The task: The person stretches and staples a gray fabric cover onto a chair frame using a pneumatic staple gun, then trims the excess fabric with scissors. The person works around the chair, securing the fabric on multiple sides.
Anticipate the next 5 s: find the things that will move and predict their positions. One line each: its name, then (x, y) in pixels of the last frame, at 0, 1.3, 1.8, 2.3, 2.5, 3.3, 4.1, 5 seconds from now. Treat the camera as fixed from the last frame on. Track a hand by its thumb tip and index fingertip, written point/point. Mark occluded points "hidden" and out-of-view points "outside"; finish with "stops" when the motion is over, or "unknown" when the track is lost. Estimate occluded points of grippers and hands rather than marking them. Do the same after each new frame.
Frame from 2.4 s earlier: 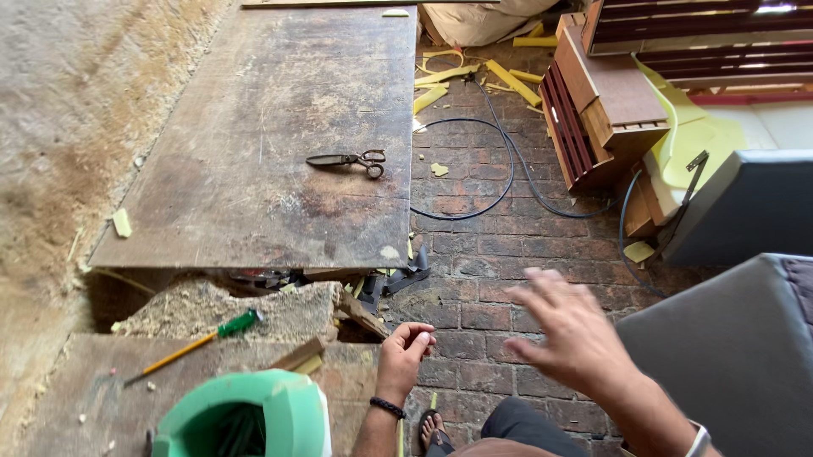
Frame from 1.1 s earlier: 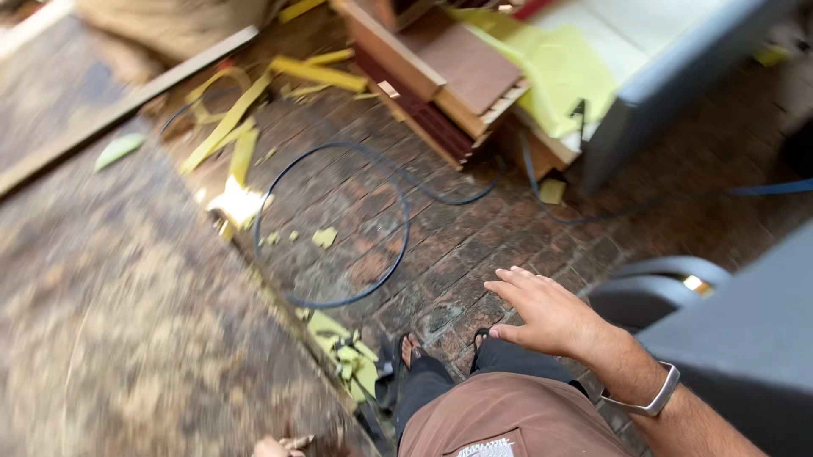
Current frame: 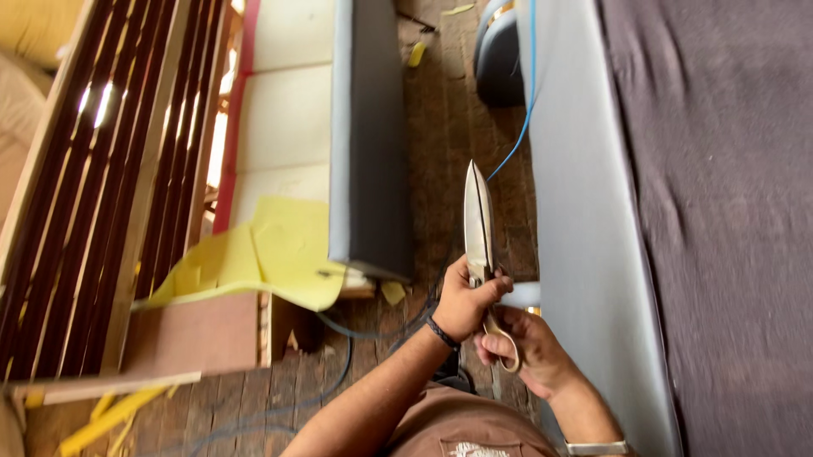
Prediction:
large metal tailor's scissors: (483, 273) outside outside outside outside outside outside outside
left hand: (506, 279)/(496, 273) outside outside outside outside outside outside outside
right hand: (486, 339)/(479, 332) outside outside outside outside outside outside outside

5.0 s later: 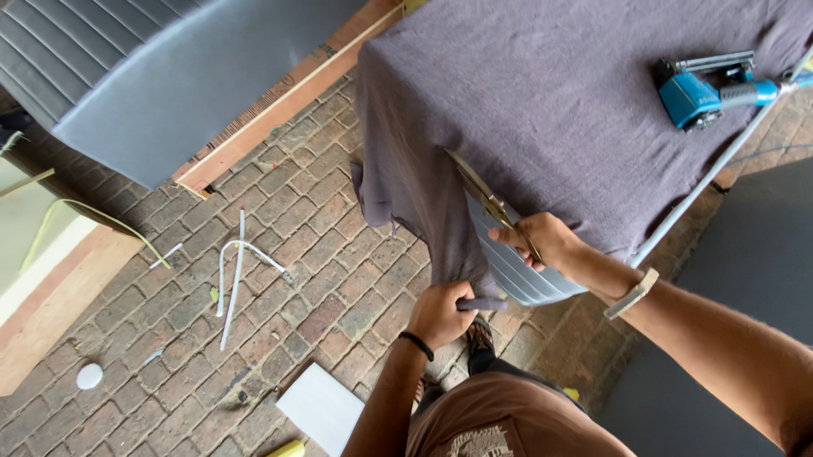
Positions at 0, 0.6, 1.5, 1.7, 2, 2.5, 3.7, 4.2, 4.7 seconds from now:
large metal tailor's scissors: (495, 208) (455, 132) (403, 147) (385, 143) (370, 129) (348, 209) (409, 99) (417, 112) (467, 75)
strip of excess gray fabric: (447, 248) (419, 242) (346, 105) (331, 88) (326, 86) (321, 138) (340, 110) (392, 87) (393, 78)
left hand: (472, 303)/(467, 309) (428, 323)/(425, 319) (371, 124)/(373, 121) (351, 132)/(357, 128) (329, 138)/(336, 136) (330, 156)/(339, 146) (314, 128)/(323, 133) (432, 102)/(449, 102) (409, 92)/(420, 103)
right hand: (492, 239)/(515, 257) (448, 162)/(478, 180) (395, 175)/(417, 187) (377, 171)/(399, 192) (337, 149)/(363, 165) (308, 226)/(329, 252) (374, 105)/(366, 137) (383, 112)/(375, 139) (431, 80)/(426, 109)

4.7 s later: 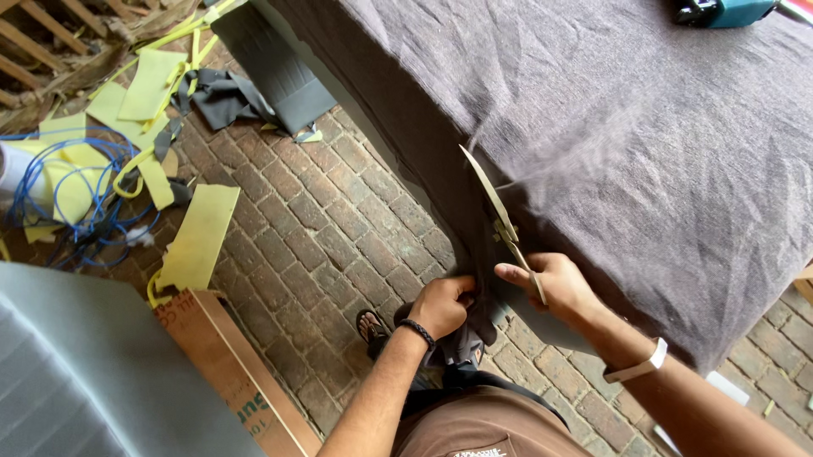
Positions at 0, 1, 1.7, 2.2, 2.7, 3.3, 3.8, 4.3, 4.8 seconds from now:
large metal tailor's scissors: (507, 232) (411, 81) (429, 68) (429, 82) (398, 78) (365, 36) (369, 36) (368, 52) (360, 48)
strip of excess gray fabric: (465, 317) (353, 195) (342, 101) (365, 106) (331, 116) (333, 156) (335, 135) (345, 79) (345, 97)
left hand: (463, 302)/(478, 294) (305, 226)/(312, 228) (393, 72)/(399, 77) (364, 93)/(366, 98) (340, 128)/(351, 135) (338, 185)/(345, 191) (341, 122)/(353, 106) (347, 70)/(353, 69) (332, 106)/(343, 111)
right hand: (502, 273)/(518, 289) (402, 104)/(427, 126) (416, 92)/(437, 107) (421, 104)/(444, 126) (383, 97)/(406, 121) (354, 54)/(377, 77) (362, 58)/(379, 79) (360, 77)/(380, 96) (348, 65)/(369, 88)

